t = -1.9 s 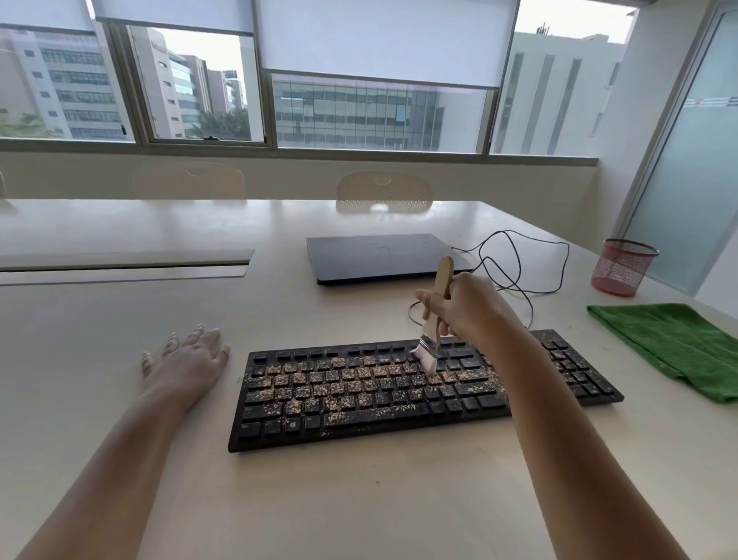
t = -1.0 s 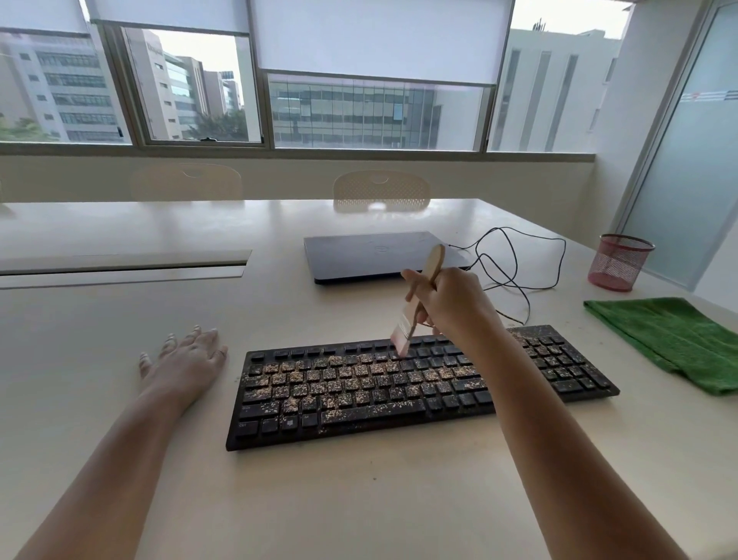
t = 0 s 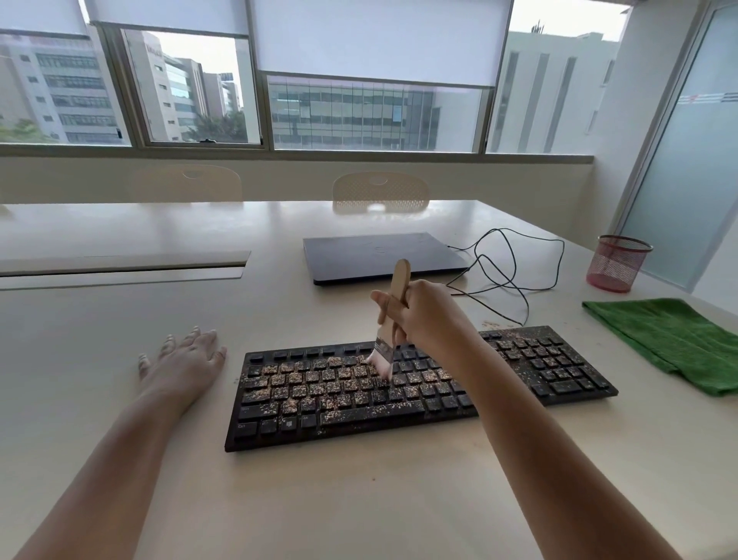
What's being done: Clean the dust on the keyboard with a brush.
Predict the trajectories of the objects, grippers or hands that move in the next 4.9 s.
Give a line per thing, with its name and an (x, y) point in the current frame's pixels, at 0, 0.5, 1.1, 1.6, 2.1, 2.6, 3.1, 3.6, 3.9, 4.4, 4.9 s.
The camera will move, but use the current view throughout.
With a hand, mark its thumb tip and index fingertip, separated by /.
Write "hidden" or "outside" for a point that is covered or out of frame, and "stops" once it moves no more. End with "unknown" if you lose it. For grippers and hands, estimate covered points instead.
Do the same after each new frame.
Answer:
wooden-handled paintbrush: (390, 322) (376, 314) (368, 329) (351, 334) (350, 333) (342, 334) (336, 338) (329, 341) (325, 346) (315, 321) (321, 330)
right hand: (371, 292)/(379, 313) (359, 309)/(364, 313) (350, 317)/(362, 334) (333, 325)/(346, 339) (333, 321)/(344, 339) (321, 333)/(332, 346) (319, 335)/(325, 344) (310, 337)/(319, 348) (307, 344)/(312, 349) (306, 324)/(306, 321) (313, 313)/(309, 320)

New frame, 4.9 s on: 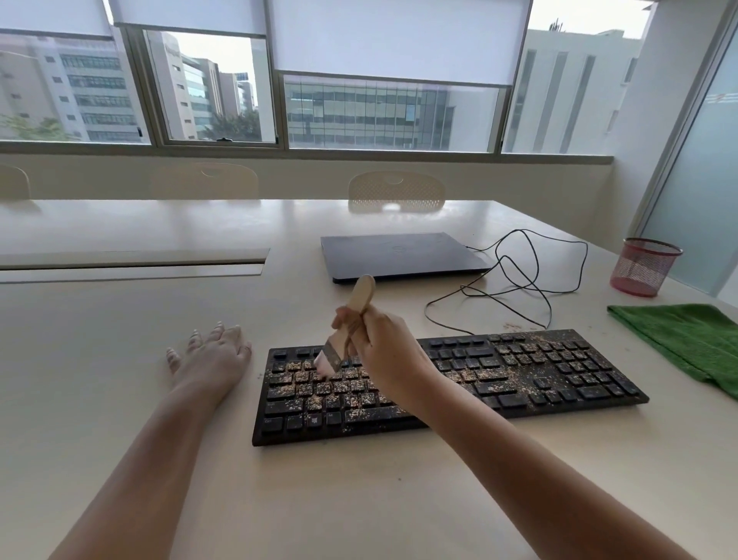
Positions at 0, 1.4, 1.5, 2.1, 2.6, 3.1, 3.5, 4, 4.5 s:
wooden-handled paintbrush: (345, 328) (309, 328) (308, 330) (305, 332) (299, 331) (286, 344) (294, 340) (286, 347) (295, 335)
right hand: (338, 311)/(333, 318) (304, 315)/(305, 315) (304, 314)/(304, 317) (306, 321)/(303, 325) (297, 324)/(297, 323) (283, 331)/(284, 332) (290, 327)/(288, 326) (285, 338)/(281, 334) (296, 329)/(284, 324)

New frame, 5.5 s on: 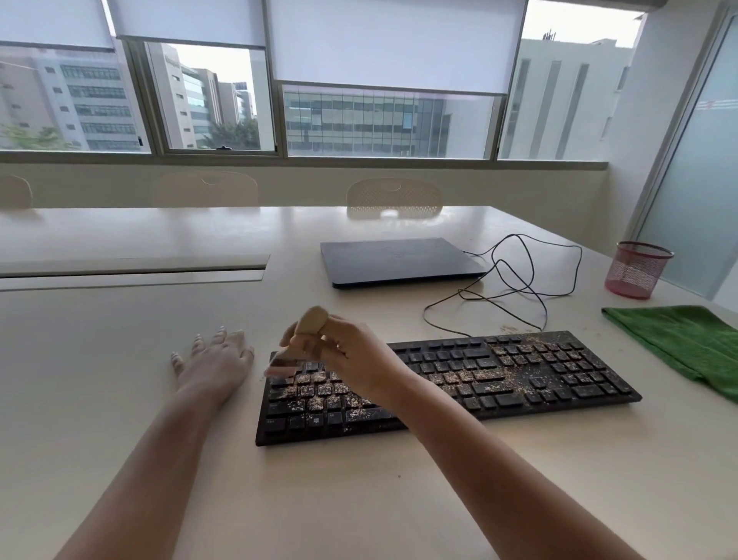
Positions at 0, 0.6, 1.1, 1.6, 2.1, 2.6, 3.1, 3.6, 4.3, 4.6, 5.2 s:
wooden-handled paintbrush: (299, 343) (345, 325) (373, 314) (388, 299) (351, 316) (314, 336) (305, 339) (294, 342) (302, 339) stops
right hand: (296, 341)/(284, 336) (339, 317)/(329, 316) (366, 301)/(357, 300) (381, 287)/(379, 294) (355, 309)/(351, 307) (312, 325)/(310, 327) (303, 330)/(303, 331) (292, 335)/(290, 339) (303, 329)/(293, 335) (307, 330)/(296, 330) (313, 328)/(301, 332)

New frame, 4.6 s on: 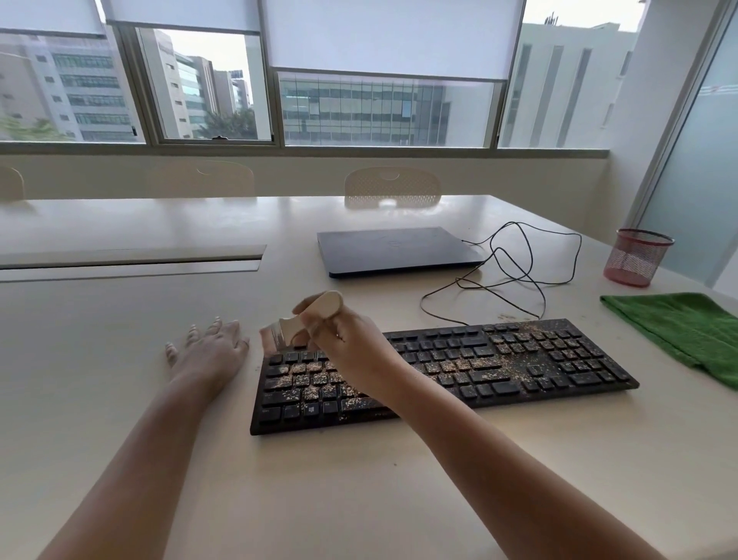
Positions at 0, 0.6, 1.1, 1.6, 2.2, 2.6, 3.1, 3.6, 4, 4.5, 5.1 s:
wooden-handled paintbrush: (300, 323) (302, 328) (311, 328) (286, 325) (319, 300) (311, 302) (295, 309) (298, 301) (313, 306) (308, 301) (331, 296)
right hand: (301, 318)/(290, 319) (307, 316)/(296, 321) (313, 315)/(307, 314) (286, 318)/(284, 312) (304, 281)/(308, 282) (295, 279)/(297, 283) (288, 284)/(294, 299) (294, 277)/(299, 294) (306, 275)/(310, 288) (302, 274)/(306, 285) (320, 268)/(330, 285)

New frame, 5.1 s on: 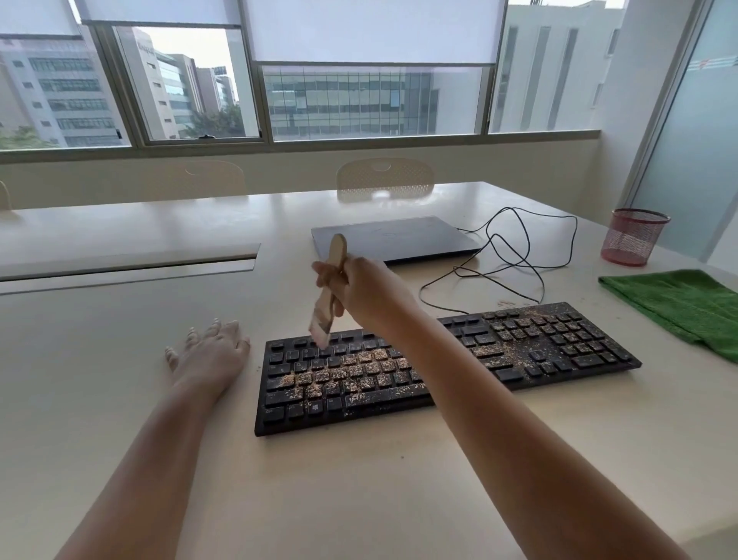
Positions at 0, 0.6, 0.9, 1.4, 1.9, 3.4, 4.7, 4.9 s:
wooden-handled paintbrush: (329, 292) (321, 295) (322, 299) (336, 302) (337, 291) (372, 299) (390, 296) (388, 292)
right hand: (316, 264)/(327, 281) (308, 266)/(316, 280) (307, 269)/(317, 282) (318, 271)/(329, 295) (319, 271)/(334, 288) (354, 259)/(364, 290) (375, 265)/(389, 291) (369, 266)/(386, 293)

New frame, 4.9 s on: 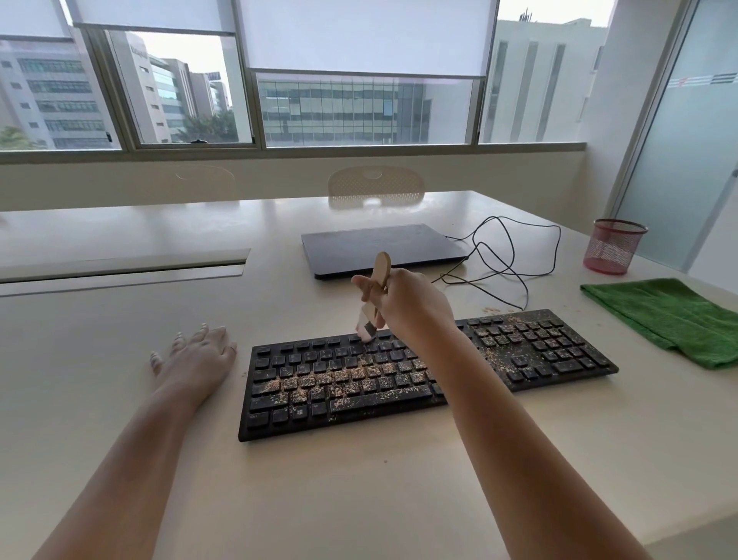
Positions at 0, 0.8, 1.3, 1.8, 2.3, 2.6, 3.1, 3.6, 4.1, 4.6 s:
wooden-handled paintbrush: (374, 298) (371, 302) (350, 305) (382, 302) (380, 307) (388, 307) (388, 295) (407, 299) (396, 292) (433, 294)
right hand: (355, 272)/(372, 299) (356, 263)/(361, 296) (339, 283)/(347, 303) (377, 271)/(384, 300) (364, 267)/(372, 304) (371, 264)/(380, 300) (371, 269)/(387, 297) (393, 261)/(401, 292) (379, 270)/(392, 294) (427, 262)/(435, 287)

